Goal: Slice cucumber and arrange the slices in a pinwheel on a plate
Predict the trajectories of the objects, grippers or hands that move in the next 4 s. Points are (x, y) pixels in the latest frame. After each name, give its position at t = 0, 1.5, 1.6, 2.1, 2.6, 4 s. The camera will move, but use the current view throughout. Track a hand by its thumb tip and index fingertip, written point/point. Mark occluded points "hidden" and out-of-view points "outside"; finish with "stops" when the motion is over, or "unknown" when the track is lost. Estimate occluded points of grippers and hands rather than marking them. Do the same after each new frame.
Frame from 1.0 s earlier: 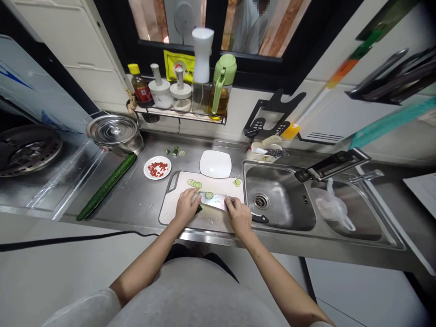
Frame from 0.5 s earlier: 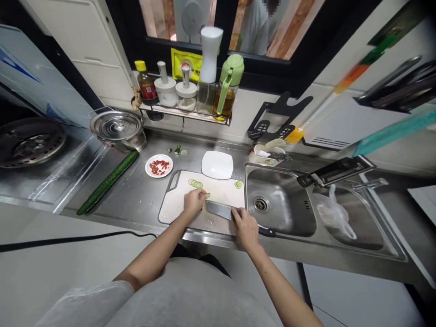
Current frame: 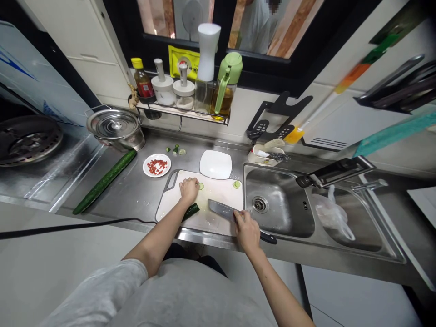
kitchen knife with black handle: (232, 215) (222, 214) (220, 215) (216, 215) (215, 215) (206, 215)
left hand: (198, 185)/(198, 184) (171, 193)/(173, 189) (181, 199)/(182, 195) (194, 210)/(198, 206) stops
right hand: (239, 221)/(235, 211) (222, 214)/(221, 219) (220, 215)/(219, 220) (216, 218)/(216, 222) (216, 218)/(215, 221) (212, 225)/(209, 223)

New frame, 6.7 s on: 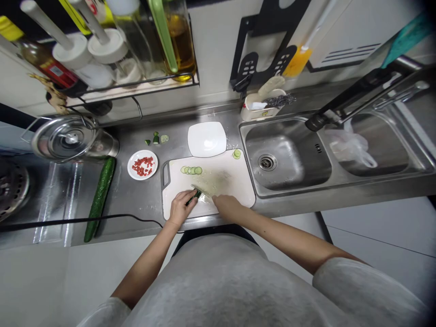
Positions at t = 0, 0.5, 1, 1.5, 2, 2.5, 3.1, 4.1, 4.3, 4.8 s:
kitchen knife with black handle: (213, 197) (212, 197) (217, 194) (223, 190) (233, 191) (241, 197) (242, 191) (234, 192) (236, 194) (235, 197)
short cut cucumber piece: (191, 198) (191, 198) (192, 199) (191, 199) (193, 196) (183, 213) (183, 213) (191, 202) stops
thin cucumber slice: hidden hidden hidden (207, 185) (213, 190) (213, 189) (200, 172) stops
left hand: (196, 199)/(198, 192) (196, 198)/(197, 192) (196, 198)/(197, 192) (195, 199)/(192, 189) (204, 190)/(203, 185) (213, 187)/(213, 188) (194, 169)/(195, 169) (197, 201)/(194, 192) stops

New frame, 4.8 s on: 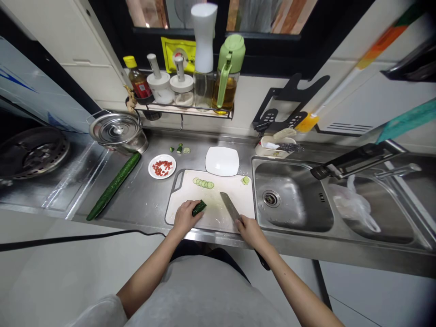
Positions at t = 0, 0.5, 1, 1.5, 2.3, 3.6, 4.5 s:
kitchen knife with black handle: (236, 218) (234, 217) (227, 220) (218, 220) (217, 213) (212, 212) (234, 207)
left hand: (201, 212)/(200, 202) (199, 210)/(203, 204) (200, 210)/(203, 204) (198, 210)/(204, 203) (200, 209)/(203, 202) (199, 207)/(202, 201) (195, 204)/(197, 198)
right hand: (238, 220)/(238, 226) (236, 222)/(234, 222) (229, 222)/(229, 223) (222, 223)/(220, 224) (221, 223)/(216, 220) (218, 219)/(213, 217) (239, 213)/(234, 206)

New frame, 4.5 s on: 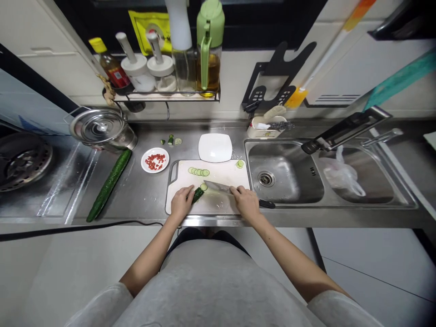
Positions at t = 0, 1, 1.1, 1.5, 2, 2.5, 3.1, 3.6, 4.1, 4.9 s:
kitchen knife with black handle: (232, 190) (238, 196) (239, 196) (240, 197) (244, 198) (246, 198) (222, 198) (217, 202) stops
short cut cucumber piece: (194, 197) (182, 202) (182, 202) (182, 202) (182, 202) (182, 202) (193, 196) (195, 194) stops
thin cucumber slice: (204, 187) (206, 187) (206, 187) (207, 188) (206, 173) stops
left hand: (193, 191)/(195, 185) (204, 186)/(205, 187) (204, 186)/(205, 187) (206, 187)/(207, 189) (206, 174)/(205, 172) (201, 166)/(200, 163) (195, 191)/(198, 187) (199, 195)/(203, 191) stops
right hand: (236, 194)/(231, 189) (243, 200)/(239, 194) (243, 200)/(239, 194) (245, 202)/(241, 195) (248, 203)/(244, 197) (248, 201)/(245, 196) (224, 201)/(224, 202) (220, 206)/(219, 206) stops

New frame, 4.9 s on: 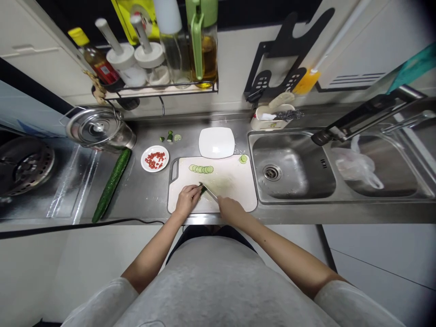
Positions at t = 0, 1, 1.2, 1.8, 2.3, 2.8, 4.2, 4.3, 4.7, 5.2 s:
kitchen knife with black handle: (218, 199) (218, 201) (218, 202) (219, 201) (233, 191) (239, 194) (239, 199) (244, 201) (233, 201) (223, 203)
short cut cucumber piece: (198, 193) (197, 193) (196, 194) (196, 193) (193, 195) (174, 172) stops
thin cucumber slice: hidden hidden hidden hidden (216, 180) (221, 182) (207, 190) (205, 191) (201, 191) (201, 191)
left hand: (200, 191)/(203, 188) (200, 191)/(203, 187) (200, 191)/(203, 187) (199, 191)/(201, 186) (194, 199)/(192, 187) (178, 174)/(171, 166) (205, 189)/(206, 189) (202, 190)/(203, 189) (197, 189)/(199, 189) (195, 189)/(198, 188)
right hand: (224, 207)/(219, 204) (223, 206)/(218, 204) (223, 206)/(218, 204) (222, 204)/(221, 202) (242, 197)/(235, 187) (246, 200)/(239, 192) (245, 204)/(241, 199) (245, 203)/(244, 201) (235, 204)/(235, 202) (227, 206)/(226, 205)

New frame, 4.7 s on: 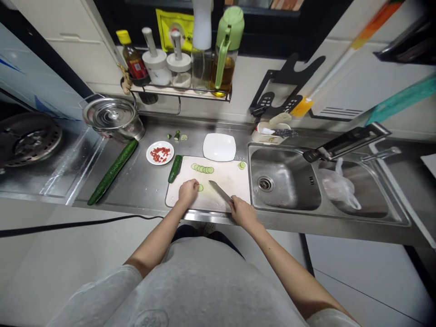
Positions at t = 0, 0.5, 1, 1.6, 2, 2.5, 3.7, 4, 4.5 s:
kitchen knife with black handle: (230, 200) (220, 201) (218, 201) (218, 202) (217, 201) (215, 199) (227, 209) (231, 205) (236, 201)
thin cucumber slice: (200, 188) (200, 188) (200, 188) (200, 188) (200, 187) (200, 187) (202, 188) (194, 181) (192, 169)
left hand: (197, 186)/(198, 186) (195, 185)/(197, 185) (194, 187)/(197, 185) (194, 186)/(197, 185) (193, 186)/(197, 185) (194, 186)/(198, 185) (199, 187)/(199, 186) (191, 180)/(192, 180) (193, 173)/(195, 171)
right hand: (231, 203)/(231, 202) (223, 204)/(223, 204) (224, 205)/(221, 204) (224, 207)/(219, 204) (223, 207)/(219, 205) (222, 205)/(217, 202) (230, 213)/(229, 211) (233, 208)/(233, 207) (237, 202)/(237, 202)

